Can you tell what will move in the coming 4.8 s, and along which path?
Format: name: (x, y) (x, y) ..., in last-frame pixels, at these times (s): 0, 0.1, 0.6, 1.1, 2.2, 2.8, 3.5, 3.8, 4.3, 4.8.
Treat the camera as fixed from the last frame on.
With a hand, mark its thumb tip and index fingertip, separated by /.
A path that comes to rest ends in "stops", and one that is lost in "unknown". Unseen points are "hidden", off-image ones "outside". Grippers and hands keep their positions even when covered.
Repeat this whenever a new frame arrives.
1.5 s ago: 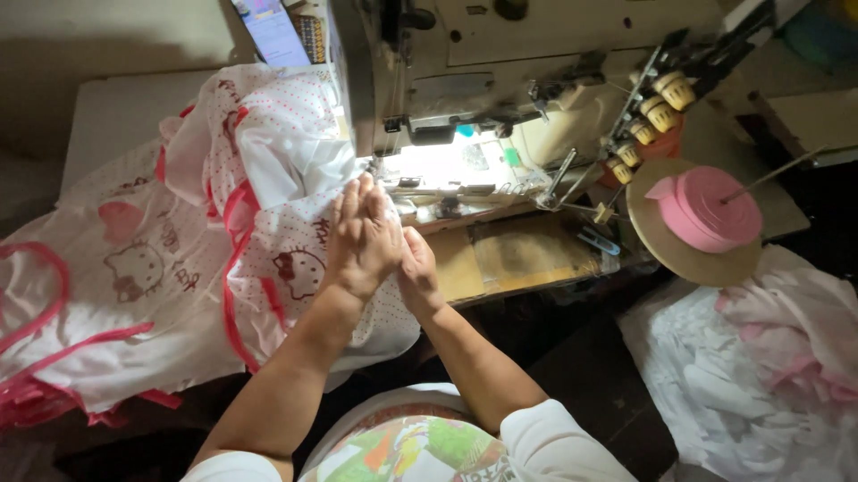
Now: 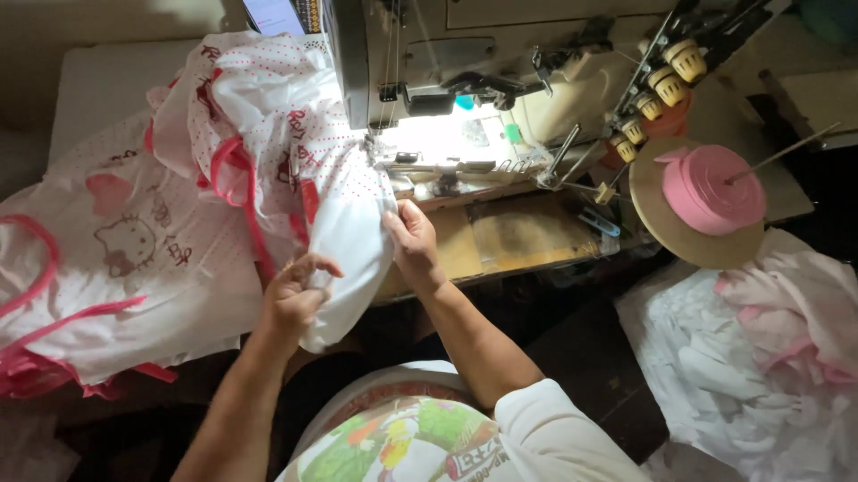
white dotted garment with red trim: (319, 187) (322, 190) (324, 191) (314, 189) (334, 200) (340, 194) (340, 194) (342, 195) (345, 194) (325, 190)
left hand: (322, 301)/(341, 277) (321, 320)/(347, 289) (328, 332)/(352, 307) (326, 294)/(344, 261) (356, 133)/(350, 125) (350, 132)/(342, 120) (346, 126)/(344, 116) (340, 126)/(340, 116) (346, 131)/(344, 116) (348, 300)/(367, 278)
right hand: (390, 215)/(387, 216) (394, 229)/(391, 217) (410, 229)/(402, 221) (396, 204)/(392, 218) (398, 224)/(394, 234) (398, 228)/(394, 237) (396, 233)/(392, 243) (397, 237)/(394, 247) (403, 236)/(401, 240) (418, 244)/(419, 229)

